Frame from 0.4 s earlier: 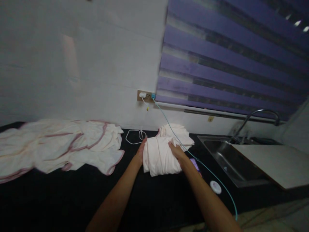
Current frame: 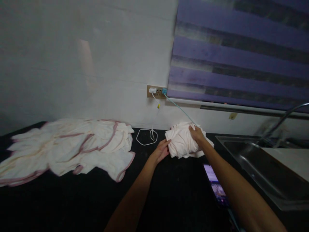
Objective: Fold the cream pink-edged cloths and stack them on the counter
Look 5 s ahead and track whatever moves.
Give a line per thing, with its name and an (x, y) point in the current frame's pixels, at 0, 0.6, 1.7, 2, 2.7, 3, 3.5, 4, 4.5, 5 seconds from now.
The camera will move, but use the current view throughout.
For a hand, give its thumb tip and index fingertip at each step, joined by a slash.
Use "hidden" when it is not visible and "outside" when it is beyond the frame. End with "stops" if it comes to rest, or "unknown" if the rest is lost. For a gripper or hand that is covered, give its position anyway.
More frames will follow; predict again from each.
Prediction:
folded cream pink-edged cloth: (182, 140) (185, 136) (189, 136) stops
left hand: (173, 141)/(174, 137) (178, 133)/(179, 131) (172, 131)/(171, 138) (173, 132)/(170, 141) (124, 148)/(116, 141) (126, 152)/(119, 146) (133, 153)/(134, 150) (154, 168)/(157, 163) (150, 161)/(140, 170) (135, 149)/(132, 155)
right hand: (189, 126)/(189, 127) (185, 128)/(187, 123) (173, 141)/(172, 143) (174, 140)/(171, 145) (169, 143)/(166, 147) (158, 152)/(156, 154) (153, 163)/(159, 174) (156, 160)/(159, 170) stops

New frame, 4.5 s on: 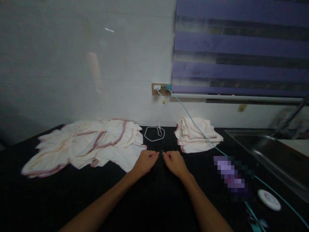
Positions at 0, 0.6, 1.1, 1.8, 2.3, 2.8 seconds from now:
crumpled cream pink-edged cloth: hidden hidden (107, 137) (126, 143) (137, 145) (161, 145)
left hand: (159, 153)/(150, 162) (144, 143)/(142, 148) (116, 138)/(113, 136) (170, 170)/(170, 172) (159, 155)/(161, 148) (143, 146)/(141, 134)

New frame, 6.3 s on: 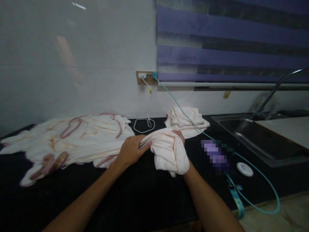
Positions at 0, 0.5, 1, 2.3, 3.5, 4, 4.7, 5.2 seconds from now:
crumpled cream pink-edged cloth: (168, 150) (173, 141) (160, 142) (149, 156) (155, 155) (147, 145) (142, 146) (138, 146)
left hand: (151, 143)/(147, 141) (149, 144)/(140, 155) (160, 154)/(154, 141) (132, 140)/(135, 135) (140, 134)/(133, 136) (162, 169)/(164, 169) (152, 147)/(149, 146) (162, 159)/(161, 147)

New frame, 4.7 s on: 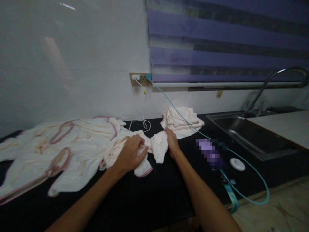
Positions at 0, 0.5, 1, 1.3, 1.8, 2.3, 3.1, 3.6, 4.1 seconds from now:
crumpled cream pink-edged cloth: (138, 148) (134, 148) (132, 149) (134, 148) (141, 151) (144, 153) (145, 154) (149, 158) (146, 157)
left hand: (148, 149)/(144, 148) (159, 160)/(157, 148) (144, 144)/(146, 142) (133, 140)/(134, 139) (154, 170)/(159, 169) (157, 190)/(166, 183) (169, 191)/(177, 184) (173, 226)/(188, 194) (172, 198)/(182, 180)
right hand: (166, 127)/(163, 132) (157, 132)/(154, 134) (151, 145)/(149, 137) (150, 154)/(148, 143) (171, 133)/(173, 134) (171, 133)/(168, 130) unknown

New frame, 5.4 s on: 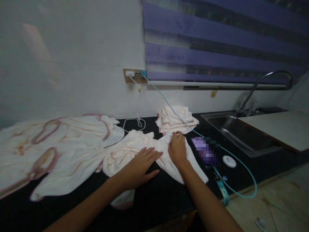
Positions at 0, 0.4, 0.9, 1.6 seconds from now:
crumpled cream pink-edged cloth: (152, 155) (152, 157) (155, 160) (156, 165)
left hand: (157, 170)/(163, 156) (159, 176)/(150, 179) (156, 168)/(151, 173) (164, 208)/(144, 213)

